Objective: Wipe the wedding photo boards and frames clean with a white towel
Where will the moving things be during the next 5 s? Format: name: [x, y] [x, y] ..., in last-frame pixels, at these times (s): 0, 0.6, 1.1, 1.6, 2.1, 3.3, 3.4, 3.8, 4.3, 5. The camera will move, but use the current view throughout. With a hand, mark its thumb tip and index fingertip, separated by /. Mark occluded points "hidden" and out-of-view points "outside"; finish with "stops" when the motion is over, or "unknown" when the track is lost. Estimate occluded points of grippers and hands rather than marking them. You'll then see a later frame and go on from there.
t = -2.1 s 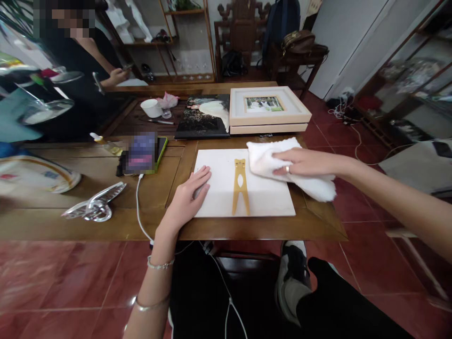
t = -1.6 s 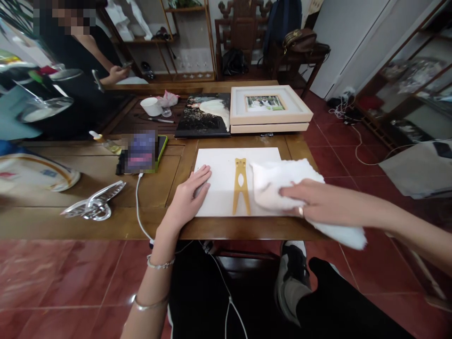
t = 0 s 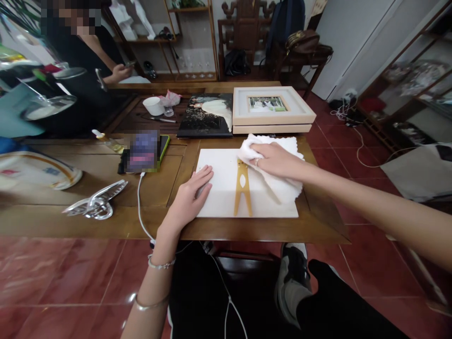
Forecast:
white towel: [274, 162] [265, 189] [259, 172] [257, 177] [247, 189] [248, 196] [253, 185] [228, 157] [268, 156] [305, 216]
right hand: [254, 159]/[254, 163] [257, 201]/[244, 203] [249, 189]/[237, 189] [250, 190]/[239, 194] [233, 213]/[221, 210] [244, 235]/[233, 238] [250, 209]/[240, 212] [212, 159]/[209, 162] [256, 155]/[251, 155] [314, 235]/[306, 243]

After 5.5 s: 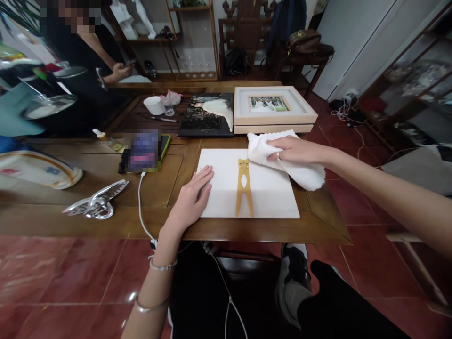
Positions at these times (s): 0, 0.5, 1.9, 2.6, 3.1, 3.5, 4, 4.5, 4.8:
white towel: [286, 157] [302, 216] [292, 166] [310, 196] [305, 185] [309, 199] [264, 191] [262, 166] [257, 177]
right hand: [271, 157]/[271, 159] [315, 247]/[308, 254] [271, 161]/[263, 159] [283, 191]/[274, 189] [285, 183]/[278, 181] [282, 193]/[277, 194] [259, 219]/[243, 219] [245, 166]/[244, 169] [238, 211]/[223, 200]

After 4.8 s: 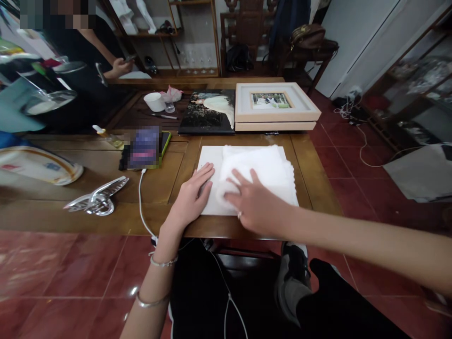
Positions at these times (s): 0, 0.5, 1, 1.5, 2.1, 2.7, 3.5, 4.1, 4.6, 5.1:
white towel: [258, 175] [260, 172] [251, 205] [258, 163] [259, 184] [228, 153] [301, 198] [287, 153] [308, 218] [287, 156]
right hand: [238, 209]/[224, 198] [244, 187]/[230, 184] [232, 252]/[218, 237] [236, 166]/[228, 163] [247, 206]/[241, 209] [211, 155]/[209, 160] [300, 213]/[293, 221] [273, 150]/[270, 152] [318, 242]/[302, 246] [272, 153]/[269, 154]

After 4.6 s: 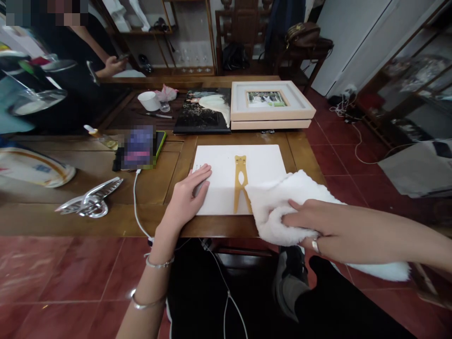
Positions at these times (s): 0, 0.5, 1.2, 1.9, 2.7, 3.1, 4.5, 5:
white towel: [304, 215] [283, 154] [282, 177] [258, 201] [251, 205] [256, 164] [252, 149] [291, 169]
right hand: [313, 239]/[298, 243] [268, 151]/[265, 153] [267, 184]/[270, 187] [253, 239]/[238, 238] [237, 247]/[223, 237] [237, 171]/[231, 171] [232, 146]/[226, 147] [278, 177]/[285, 179]

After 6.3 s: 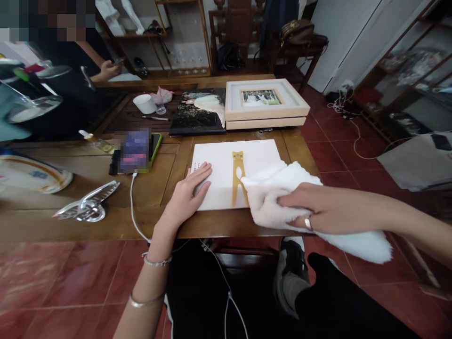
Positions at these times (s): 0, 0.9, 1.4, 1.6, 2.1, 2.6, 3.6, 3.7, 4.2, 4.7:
white towel: [302, 202] [293, 197] [284, 156] [281, 153] [303, 201] [272, 157] [258, 161] [257, 172] [259, 168] [250, 196]
right hand: [298, 222]/[299, 224] [297, 225]/[291, 228] [270, 154]/[269, 154] [266, 151]/[269, 152] [296, 216]/[292, 219] [253, 153]/[255, 155] [240, 172]/[232, 173] [241, 193]/[229, 193] [237, 175]/[239, 177] [232, 228]/[223, 226]

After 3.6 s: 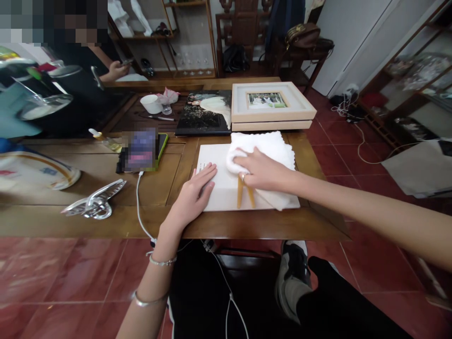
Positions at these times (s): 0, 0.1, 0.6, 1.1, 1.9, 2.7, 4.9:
white towel: [263, 164] [262, 174] [264, 170] [255, 198] [239, 180] [225, 153] [308, 200]
left hand: [214, 184]/[222, 170] [214, 183]/[221, 170] [211, 182]/[219, 167] [210, 181]/[218, 167] [201, 175]/[206, 157] [213, 184]/[218, 169] [213, 184]/[218, 168]
right hand: [245, 173]/[237, 174] [246, 195]/[234, 194] [243, 177]/[244, 179] [237, 229]/[228, 227] [224, 204]/[219, 209] [204, 151]/[203, 154] [301, 203]/[288, 202]

